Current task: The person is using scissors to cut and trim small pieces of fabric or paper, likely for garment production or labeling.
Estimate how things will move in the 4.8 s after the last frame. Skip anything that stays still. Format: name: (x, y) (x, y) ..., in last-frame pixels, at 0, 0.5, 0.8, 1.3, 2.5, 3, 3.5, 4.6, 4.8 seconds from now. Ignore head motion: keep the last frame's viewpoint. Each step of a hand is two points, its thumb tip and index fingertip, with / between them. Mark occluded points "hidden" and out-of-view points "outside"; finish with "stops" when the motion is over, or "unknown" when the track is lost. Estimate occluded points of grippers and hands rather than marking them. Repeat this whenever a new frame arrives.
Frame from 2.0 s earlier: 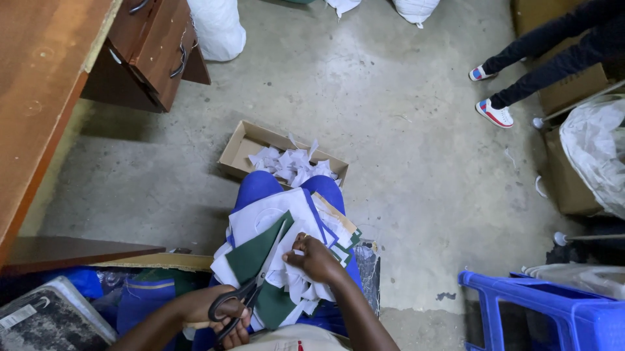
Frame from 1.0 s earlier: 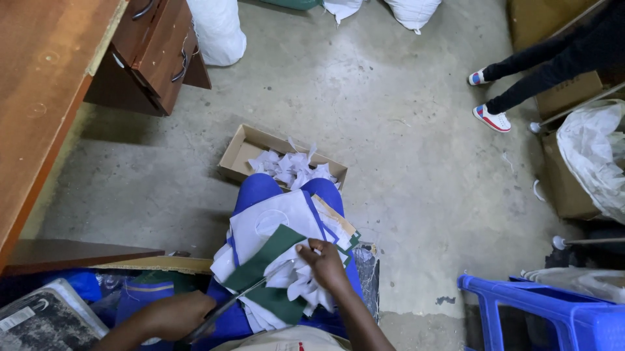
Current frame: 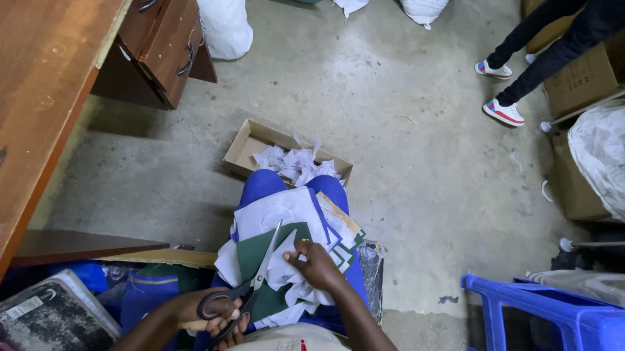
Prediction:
black-handled scissors: (250, 288) (244, 293) (241, 297) (238, 299) (263, 228) (147, 274) (233, 257) (233, 210) (238, 211)
green fabric piece with badge: (271, 269) (266, 279) (265, 279) (264, 282) (273, 257) (144, 322) hidden outside outside
blue fabric piece with white backing: hidden hidden hidden hidden (255, 285) (255, 285) (255, 285) (255, 285) (257, 267)
bunch of white backing scraps: (293, 273) (287, 285) (281, 284) (273, 294) (312, 235) (321, 241) (320, 202) (308, 184) hidden
left hand: (241, 311)/(243, 326) (230, 314)/(229, 330) (230, 321)/(225, 333) (223, 321)/(218, 336) (266, 244)/(258, 226) (135, 292)/(138, 282) (229, 271)/(233, 282) (235, 242)/(222, 236) (237, 237)/(228, 227)
right hand: (285, 251)/(304, 261) (290, 270)/(296, 277) (296, 285)/(292, 285) (295, 308)/(282, 300) (316, 215)/(312, 213) (320, 216)/(320, 219) (332, 203)/(324, 202) (308, 248)/(301, 245) (266, 267)/(262, 255)

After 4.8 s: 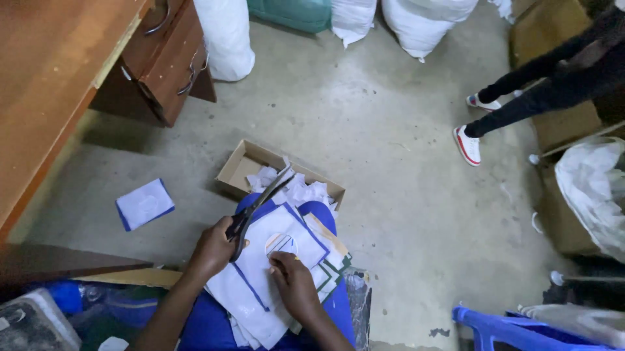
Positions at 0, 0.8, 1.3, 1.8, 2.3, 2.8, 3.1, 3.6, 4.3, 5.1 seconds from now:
black-handled scissors: (250, 213) (247, 228) (257, 237) (239, 296) (245, 301) (259, 292) (266, 283) (272, 270) (246, 285) (261, 280)
blue fabric piece with white backing: (278, 252) (286, 231) (291, 242) (281, 230) (291, 228) (297, 226) (293, 229) (281, 234) (273, 244) (263, 243)
left hand: (247, 237)/(239, 227) (259, 251)/(255, 245) (270, 256)/(264, 255) (225, 329)/(226, 332) (239, 332)/(237, 346) (261, 321)/(255, 330) (271, 307)/(272, 321) (276, 289)/(285, 300) (245, 304)/(240, 322) (260, 303)/(270, 314)
right hand: (274, 267)/(270, 256) (284, 240)/(293, 251) (291, 243)/(295, 245) (285, 223)/(288, 225) (298, 216)/(305, 211) (300, 217)/(313, 210) (293, 222)/(311, 213) (282, 232)/(299, 217) (293, 243)/(284, 233) (276, 236)/(276, 246)

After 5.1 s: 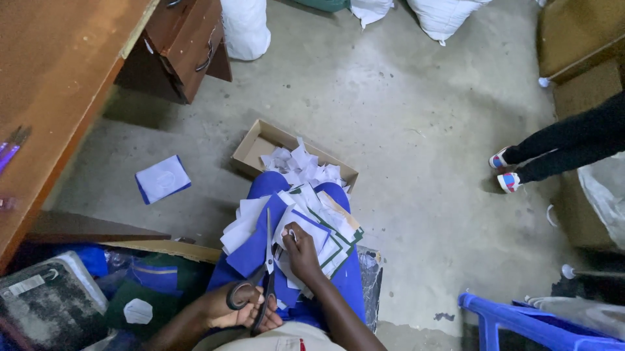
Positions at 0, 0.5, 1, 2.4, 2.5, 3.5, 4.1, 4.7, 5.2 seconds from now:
black-handled scissors: (267, 273) (254, 286) (250, 298) (253, 285) (254, 285) (248, 286) (239, 291) (252, 296) (258, 281)
blue fabric piece with white backing: (273, 244) (283, 260) (285, 264) (285, 258) (284, 258) (275, 267) (277, 270) (290, 255) (288, 256)
left hand: (265, 296)/(275, 307) (248, 312)/(244, 325) (240, 327)/(234, 332) (239, 316)/(238, 317) (243, 311)/(242, 318) (239, 306)/(235, 320) (233, 315)/(218, 323) (231, 325)/(224, 332) (249, 302)/(252, 315)
right hand: (283, 230)/(283, 239) (294, 236)/(293, 253) (297, 243)/(297, 247) (305, 242)/(302, 250) (301, 243)/(299, 252) (294, 269)/(299, 274) (308, 275)/(293, 264) (293, 241)/(314, 254) (290, 244)/(296, 247)

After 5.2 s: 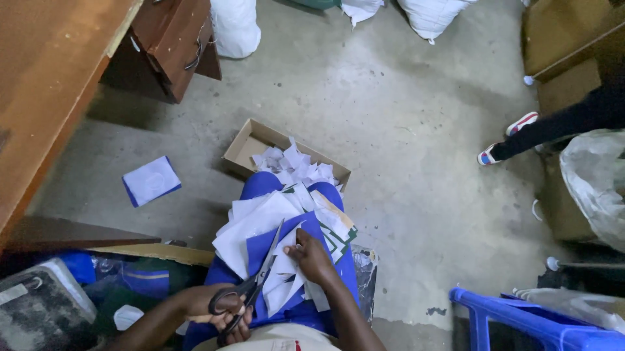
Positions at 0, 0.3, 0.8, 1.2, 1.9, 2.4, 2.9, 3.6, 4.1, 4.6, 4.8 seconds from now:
black-handled scissors: (254, 285) (258, 281) (245, 288) (243, 289) (242, 293) (244, 292) (245, 290) (239, 222) (275, 223) (290, 222) (288, 229)
blue fabric piece with white backing: (283, 258) (281, 260) (278, 271) (278, 274) (276, 279) (277, 275) (277, 274) (276, 280) (276, 283) stops
left hand: (246, 306)/(248, 319) (248, 303)/(251, 316) (229, 309)/(228, 327) (226, 313)/(220, 326) (225, 311)/(222, 326) (226, 313)/(225, 326) (228, 312)/(226, 321) (243, 244)/(240, 242) (265, 240)/(259, 235) (276, 246)/(270, 229) (268, 245)/(269, 233)
right hand: (286, 246)/(292, 249) (285, 255)/(290, 258) (289, 276)/(291, 276) (301, 287)/(291, 290) (270, 298)/(273, 300) (269, 301)/(276, 308) (281, 299)/(280, 305) (289, 302)/(281, 300) (319, 267)/(326, 277) (335, 250)/(347, 248) (332, 246)/(331, 248)

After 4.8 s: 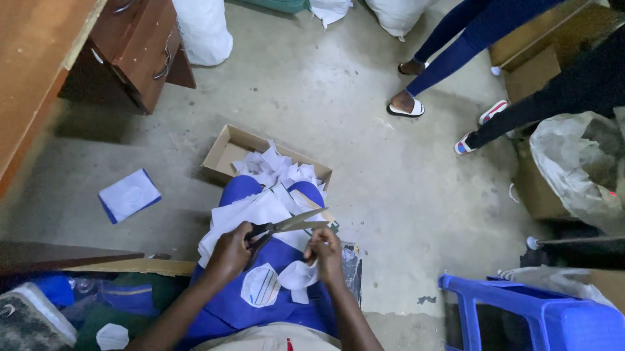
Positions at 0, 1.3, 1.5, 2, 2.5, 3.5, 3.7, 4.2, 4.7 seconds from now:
black-handled scissors: (270, 229) (254, 214) (217, 216) (231, 312) (240, 292) (247, 273) (244, 271) (237, 285) (238, 282)
blue fabric piece with white backing: (259, 286) (105, 340) stops
green fabric piece with white backing: hidden (270, 238) (273, 239) (277, 236) (281, 236) (268, 240) (266, 240) (258, 253) (255, 251)
left hand: (252, 246)/(252, 235) (261, 239)/(257, 236) (238, 245)/(234, 247) (205, 349)/outside (241, 323)/(236, 331) (252, 294)/(257, 308) (242, 296)/(250, 309) (235, 307)/(236, 325) (233, 313)/(242, 322)
right hand: (314, 241)/(314, 243) (245, 256)/(255, 265) (273, 238)/(280, 246) (278, 225)/(278, 227) (278, 228)/(289, 245) (262, 248)/(288, 265) (264, 253)/(287, 267) (276, 247)/(279, 243) (252, 252)/(275, 262)

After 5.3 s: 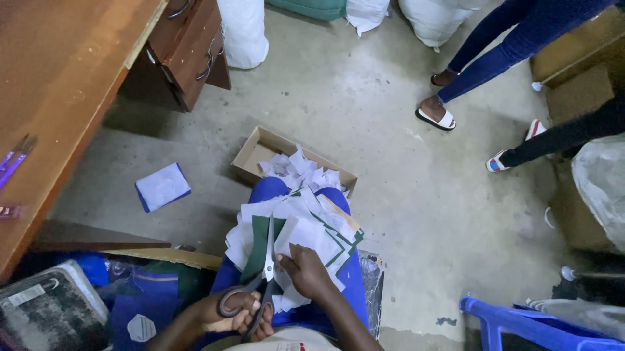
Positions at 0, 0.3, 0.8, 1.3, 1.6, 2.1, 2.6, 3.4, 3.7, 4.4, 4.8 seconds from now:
black-handled scissors: (266, 276) (268, 277) (235, 305) (278, 273) (274, 273) (268, 276) (254, 282) (262, 284) (252, 283) stops
green fabric piece with white backing: (285, 253) (286, 257) (282, 269) (290, 242) (286, 244) (278, 251) (275, 255) (281, 251) (272, 254) stops
left hand: (259, 303)/(269, 317) (261, 301)/(272, 315) (222, 328)/(217, 336) (272, 300)/(284, 310) (273, 294)/(285, 308) (269, 300)/(272, 312) (248, 305)/(245, 308) (257, 316)/(253, 325) (246, 315)/(245, 330) (253, 304)/(256, 320) (254, 304)/(260, 315)
right hand: (279, 254)/(289, 267) (288, 262)/(287, 259) (301, 243)/(290, 240) (279, 242)/(293, 236) (290, 236)/(304, 229) (287, 242)/(299, 233) (301, 244)/(311, 228) (295, 220)/(293, 218) (271, 231)/(271, 236) (279, 227)/(276, 236) (278, 231)/(277, 231)

